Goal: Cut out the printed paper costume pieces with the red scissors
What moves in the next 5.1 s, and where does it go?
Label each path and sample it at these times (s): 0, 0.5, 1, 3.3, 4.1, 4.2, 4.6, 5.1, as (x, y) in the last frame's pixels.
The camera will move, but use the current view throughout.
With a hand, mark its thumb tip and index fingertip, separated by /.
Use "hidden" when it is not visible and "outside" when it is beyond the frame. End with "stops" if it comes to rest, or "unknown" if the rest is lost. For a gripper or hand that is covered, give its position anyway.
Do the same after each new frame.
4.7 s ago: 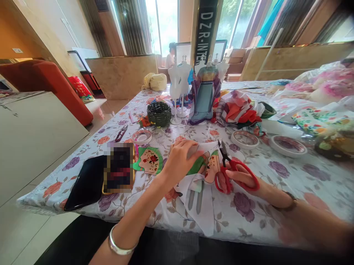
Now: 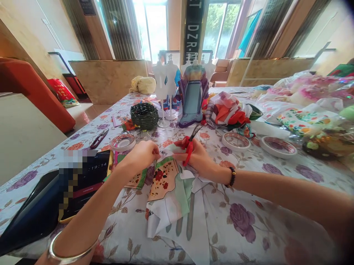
red-handled scissors: (190, 145) (206, 140) hidden (224, 144) (236, 140) (235, 142) (229, 145) (226, 146)
white sheet printed with green costume pieces: (170, 184) (172, 179) (182, 188) (182, 163) (198, 142) (199, 145) (193, 145) (187, 149)
left hand: (161, 156)/(158, 158) (176, 140)/(174, 144) (189, 150)/(187, 154) (172, 143)/(163, 145) (191, 124)/(187, 131) (194, 132)/(187, 135) (180, 137)/(169, 130) (166, 142)/(163, 129)
right hand: (172, 156)/(182, 145) (185, 149)/(194, 143) unknown

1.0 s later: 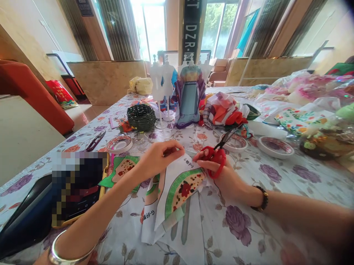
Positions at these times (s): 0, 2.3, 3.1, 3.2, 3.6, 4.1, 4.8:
red-handled scissors: hidden (220, 146) (231, 141) (230, 144) (225, 147) (222, 148) (210, 153)
white sheet printed with green costume pieces: (177, 191) (177, 166) (193, 144) (195, 147) (189, 147) (183, 152) (186, 152)
left hand: (185, 152)/(183, 157) (168, 145)/(159, 148) (187, 126)/(183, 133) (189, 134)/(183, 137) (176, 139)/(164, 132) (162, 144)/(159, 131) (174, 151)/(180, 147)

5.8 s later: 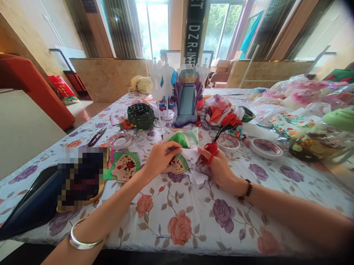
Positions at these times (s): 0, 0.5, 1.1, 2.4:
red-handled scissors: (213, 145) (206, 149) (212, 145) (218, 188)
left hand: (181, 149)/(182, 151) (176, 154)/(181, 157) (184, 175)/(185, 168) (182, 168)/(187, 167)
right hand: (197, 146)/(203, 153) (190, 154)/(197, 155) (198, 145)/(202, 149) (202, 181)/(201, 208)

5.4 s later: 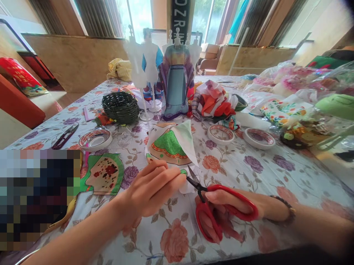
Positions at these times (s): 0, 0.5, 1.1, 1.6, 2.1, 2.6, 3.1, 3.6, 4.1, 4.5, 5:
left hand: (174, 182)/(184, 182) (181, 177)/(183, 175) (178, 167)/(183, 170) (180, 172)/(184, 179) (176, 163)/(178, 170) (170, 166)/(183, 170) (169, 161)/(180, 171) (172, 163)/(180, 175) (175, 166)/(181, 178) (186, 178)/(184, 185) (181, 182)/(184, 179)

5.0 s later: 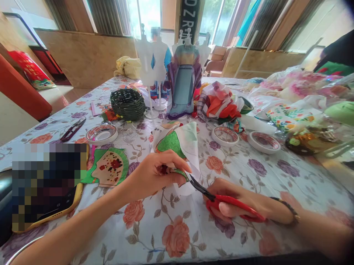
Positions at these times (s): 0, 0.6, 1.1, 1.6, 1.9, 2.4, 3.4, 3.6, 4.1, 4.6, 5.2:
left hand: (185, 179)/(189, 176) (186, 179)/(189, 175) (189, 178)/(190, 179) (186, 173)/(188, 183) (186, 174)/(188, 184) stops
right hand: (216, 209)/(233, 223) (216, 209)/(235, 217) (219, 209)/(235, 223) (218, 208)/(232, 224) (215, 210)/(232, 223) (214, 213)/(231, 223) (211, 209)/(228, 222) (210, 209)/(228, 220) (214, 209)/(232, 220) (215, 212)/(235, 217) (217, 217)/(232, 221)

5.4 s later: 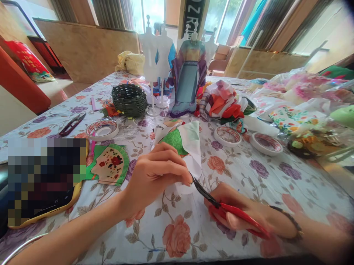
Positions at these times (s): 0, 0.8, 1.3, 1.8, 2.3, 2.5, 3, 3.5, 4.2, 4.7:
right hand: (224, 221)/(231, 221) (224, 220)/(231, 220) (221, 223)/(230, 227) (223, 216)/(233, 224) (223, 225)/(230, 225) (218, 226)/(234, 223) (227, 222)/(231, 224) (222, 215)/(230, 226) (221, 219)/(232, 230) (225, 224)/(232, 228)

